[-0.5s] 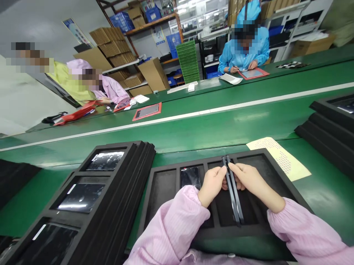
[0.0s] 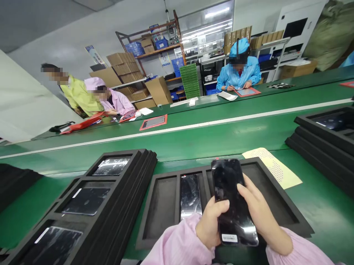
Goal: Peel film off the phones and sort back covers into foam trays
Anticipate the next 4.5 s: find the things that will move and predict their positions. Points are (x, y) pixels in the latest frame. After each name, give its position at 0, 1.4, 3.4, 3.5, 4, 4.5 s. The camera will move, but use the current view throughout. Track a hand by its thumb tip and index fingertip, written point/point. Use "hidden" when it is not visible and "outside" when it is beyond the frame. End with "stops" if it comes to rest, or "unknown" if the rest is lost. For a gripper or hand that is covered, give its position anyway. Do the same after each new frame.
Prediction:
dark smartphone with screen film: (233, 202) (226, 212) (221, 208) (223, 206) (212, 204) (207, 198)
dark smartphone with screen film: hidden hidden hidden hidden (271, 191) (261, 183)
left hand: (229, 203)/(229, 193) (214, 198)/(225, 197) (212, 199)/(219, 199) (213, 194)/(218, 190) (209, 190)/(213, 194) (205, 193)/(206, 191)
right hand: (238, 181)/(231, 170) (230, 199)/(235, 203) (254, 195)/(247, 191) (236, 197)/(236, 186) (258, 185)/(243, 183) (265, 171)/(262, 176)

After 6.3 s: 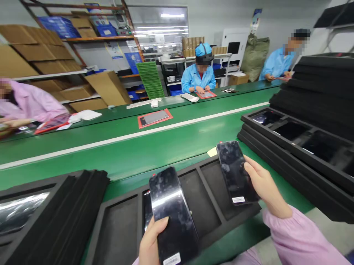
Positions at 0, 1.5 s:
dark smartphone with screen film: (173, 216) (194, 220)
dark smartphone with screen film: (237, 173) (217, 189)
left hand: (172, 216)/(173, 204) (192, 246)/(190, 237)

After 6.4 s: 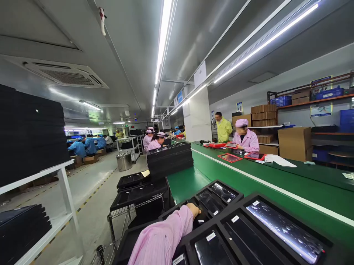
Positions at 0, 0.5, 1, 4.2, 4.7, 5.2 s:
dark smartphone with screen film: hidden (189, 176) hidden hidden outside hidden

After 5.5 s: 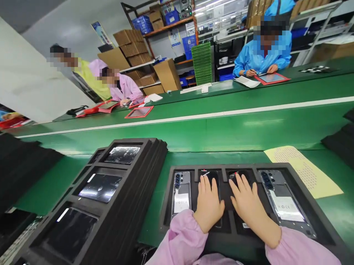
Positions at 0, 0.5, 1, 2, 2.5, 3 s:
dark smartphone with screen film: (243, 199) (251, 199) (245, 203) stops
black four-slot foam tray: (232, 206) (232, 206) (228, 202) (224, 204) (226, 204) (230, 205)
left hand: (221, 202)/(214, 179) (204, 195)/(199, 179) (171, 201)/(165, 192) unknown
right hand: (235, 193)/(226, 181) (256, 191)/(253, 178) (314, 211)/(314, 202) (336, 242)/(327, 234) (336, 242)/(320, 235) (326, 238)/(318, 233)

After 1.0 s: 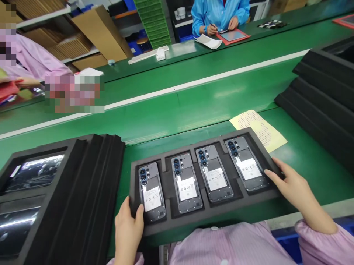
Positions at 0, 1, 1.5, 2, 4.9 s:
right hand: (269, 167)/(269, 158) (283, 185)/(277, 181) (282, 185)/(272, 184) (277, 186)/(271, 183) unknown

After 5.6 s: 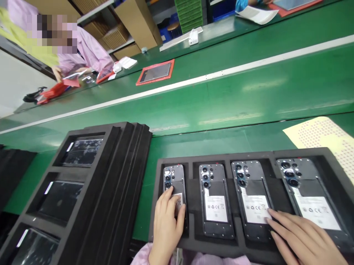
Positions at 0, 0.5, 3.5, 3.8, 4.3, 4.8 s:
dark smartphone with screen film: (254, 200) (254, 200) hidden hidden (251, 227) (262, 245)
dark smartphone with screen film: (313, 202) (313, 202) hidden hidden (280, 240) outside
right hand: (277, 236)/(266, 223) (285, 239)/(270, 227) unknown

